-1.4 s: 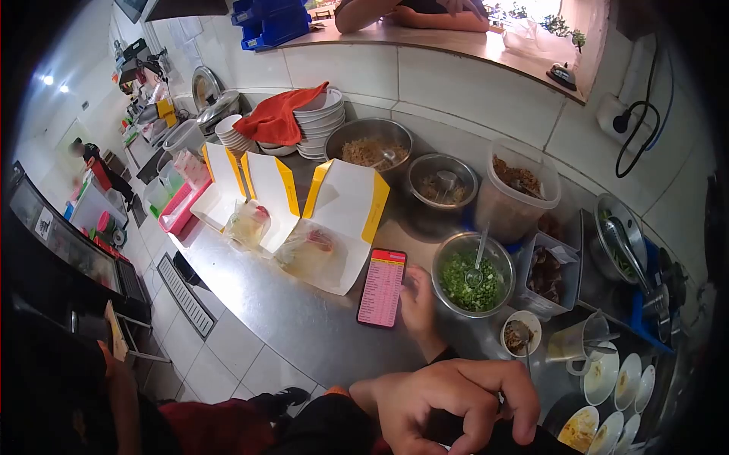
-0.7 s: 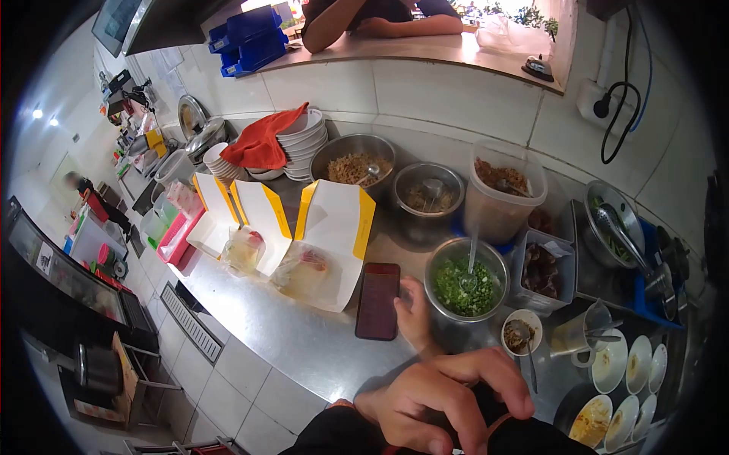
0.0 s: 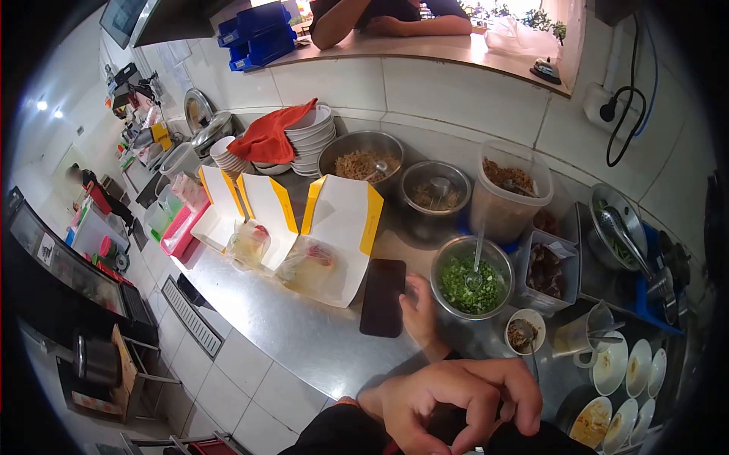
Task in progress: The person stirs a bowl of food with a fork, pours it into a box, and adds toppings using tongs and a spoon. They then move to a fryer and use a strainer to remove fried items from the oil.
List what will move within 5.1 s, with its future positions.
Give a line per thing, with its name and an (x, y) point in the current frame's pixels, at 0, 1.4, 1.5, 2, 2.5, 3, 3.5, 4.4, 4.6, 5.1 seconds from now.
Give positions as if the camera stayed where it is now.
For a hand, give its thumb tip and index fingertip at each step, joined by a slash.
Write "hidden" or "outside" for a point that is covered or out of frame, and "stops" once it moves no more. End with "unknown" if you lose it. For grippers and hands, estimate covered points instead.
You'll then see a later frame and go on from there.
left hand: outside/(454, 454) (512, 414)/(514, 396) (521, 400)/(524, 392) (507, 386)/(516, 378) (507, 401)/(515, 389) (506, 417)/(515, 394) outside (463, 402)/(505, 397) (449, 370)/(500, 375) (434, 311)/(478, 313)

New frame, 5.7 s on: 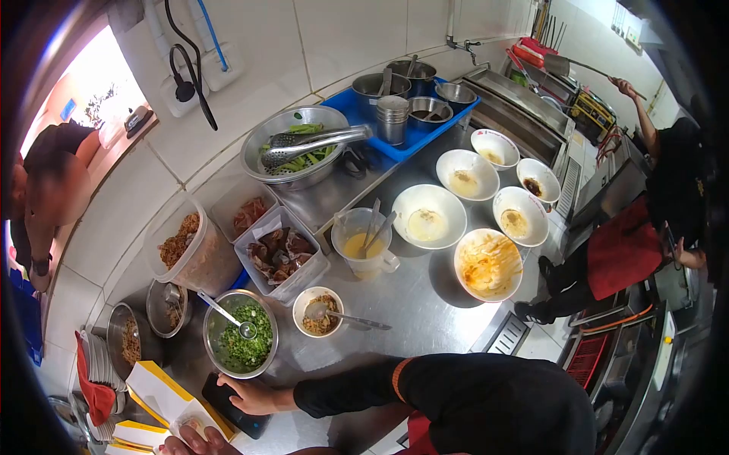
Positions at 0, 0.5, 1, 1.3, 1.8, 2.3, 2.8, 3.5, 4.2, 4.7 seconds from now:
metal fork: (379, 230) (379, 230) (379, 230) (379, 230) (382, 232) (384, 234) (377, 241) (436, 202) (579, 183) (564, 196)
left hand: outside outside (306, 450)/(306, 450) (290, 450)/(287, 450) outside outside (252, 430)/(231, 435) (253, 428)/(232, 430) (247, 422)/(231, 426) (248, 423)/(231, 426)
right hand: (233, 399)/(221, 383) (234, 397)/(221, 382) (232, 396)/(222, 382) (234, 399)/(223, 384) (262, 428)/(250, 417) (386, 219)/(394, 201) (391, 217)/(389, 212) (452, 202)/(451, 197) (598, 181)/(600, 180) (576, 184)/(572, 188)

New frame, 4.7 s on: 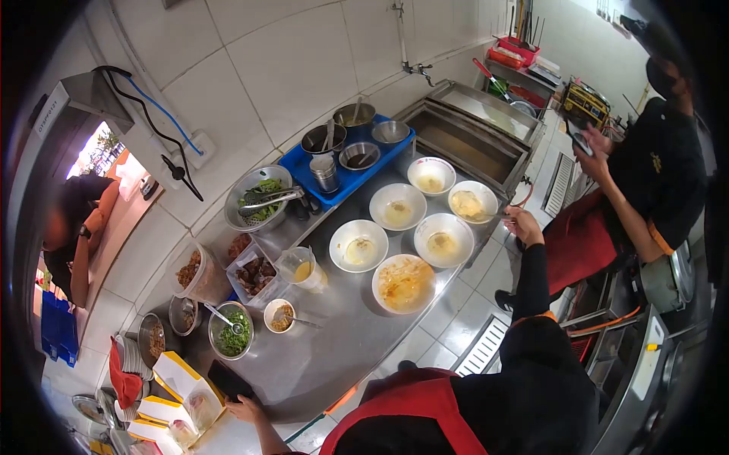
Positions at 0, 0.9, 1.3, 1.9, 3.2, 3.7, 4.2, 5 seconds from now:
white ceramic bowl: (473, 202) (488, 187) (457, 198) (215, 431) (181, 407) (176, 407) (175, 408) (185, 406)
metal fork: (497, 216) (516, 196) (506, 194) (237, 393) (176, 384) (181, 383) (195, 382) (202, 385)
left hand: (236, 394)/(226, 397) (238, 396)/(226, 399) (237, 399)/(225, 401) (188, 450)/(198, 429) (164, 432)/(171, 405) (157, 430)/(164, 404) (158, 431)/(163, 404) (165, 427)/(171, 402)
right hand: (508, 204)/(505, 208) (502, 198)/(500, 196) (481, 206)/(483, 202) (218, 430)/(215, 421) (150, 402)/(151, 400) (156, 397)/(156, 395) (168, 397)/(168, 396) (175, 398)/(176, 397)

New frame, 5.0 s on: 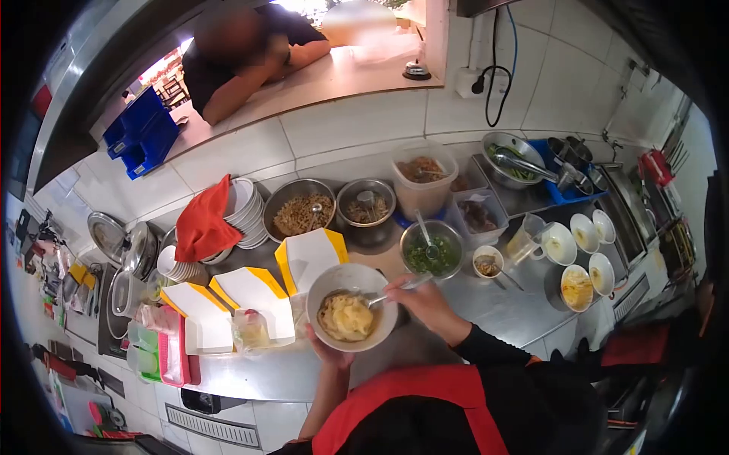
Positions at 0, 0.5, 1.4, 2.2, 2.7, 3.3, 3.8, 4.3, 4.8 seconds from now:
white ceramic bowl: (352, 307) (345, 297) (345, 306) (339, 306) (340, 306) (338, 312) (333, 313) stops
metal fork: (394, 291) (382, 332) (374, 291) (401, 304) (383, 294) (382, 313) (381, 316) (372, 315) (374, 306)
left hand: (302, 325)/(327, 294) (295, 316)/(320, 288) (297, 322)/(329, 294) (293, 327)/(319, 293) (294, 332)/(323, 297) (294, 332)/(322, 298) (290, 332)/(319, 297) (293, 333)/(321, 302) (284, 333)/(312, 300)
right hand: (390, 293)/(386, 292) (380, 335)/(372, 334) (381, 289)/(379, 288) (403, 306)/(401, 301) (388, 293)/(383, 290) (384, 317)/(380, 312) (384, 320)/(381, 318) (375, 320)/(372, 318) (376, 313)/(370, 308)

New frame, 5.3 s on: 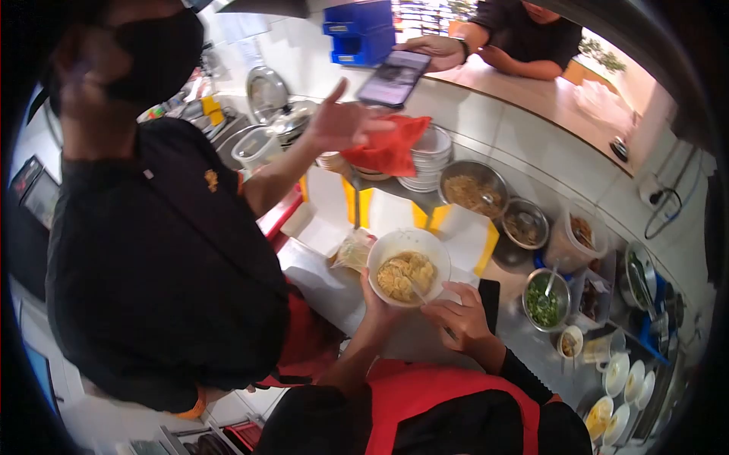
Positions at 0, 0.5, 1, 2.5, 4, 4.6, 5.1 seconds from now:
white ceramic bowl: (408, 267) (372, 271) (431, 273) (453, 289) (430, 292) (428, 288) (439, 277)
metal fork: (427, 303) (391, 308) (463, 303) (486, 327) (464, 322) (466, 314) (472, 309)
left hand: (361, 266)/(398, 251) (328, 278)/(357, 260) (386, 267)/(420, 253) (410, 276)/(446, 269) (390, 288)/(421, 279) (411, 291)/(415, 284) (428, 280)/(419, 270)
right hand: (439, 323)/(427, 311) (400, 316)/(391, 311) (465, 307)/(463, 298) (495, 330)/(488, 326) (474, 330)/(470, 324) (474, 318)/(468, 317) (479, 316)/(476, 310)

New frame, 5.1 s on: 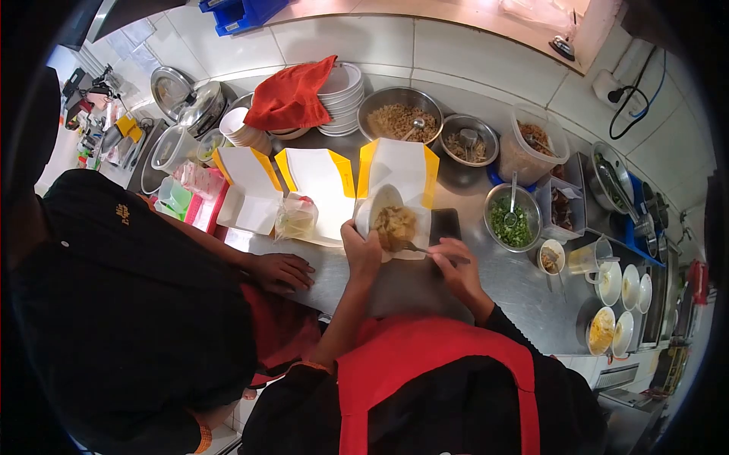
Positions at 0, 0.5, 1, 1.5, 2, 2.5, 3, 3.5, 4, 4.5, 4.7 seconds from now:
white ceramic bowl: (384, 222) (379, 212) (393, 218) (383, 215) (486, 290) (636, 349) (639, 337) stops
metal fork: (426, 251) (426, 243) (441, 212) (454, 233) (489, 285) (627, 359) (632, 344) (632, 347) (623, 265) (608, 269) hidden
left hand: (371, 231)/(358, 221) (371, 230)/(356, 214) (378, 231)/(365, 209) (362, 224)/(354, 208) (460, 274)/(466, 271) (578, 298)/(575, 300) (560, 277)/(556, 274) (561, 271)/(558, 269) (535, 271)/(530, 264) (463, 245)/(463, 238) (383, 229)/(385, 221)
right hand: (436, 257)/(432, 251) (440, 252)/(436, 248) (458, 220)/(452, 217) (467, 234)/(461, 230) (516, 293)/(513, 275) (631, 366)/(629, 357) (636, 351)/(633, 347) (637, 354)/(635, 352) (631, 266)/(630, 265) (620, 274)/(620, 271) (591, 251)/(590, 247)

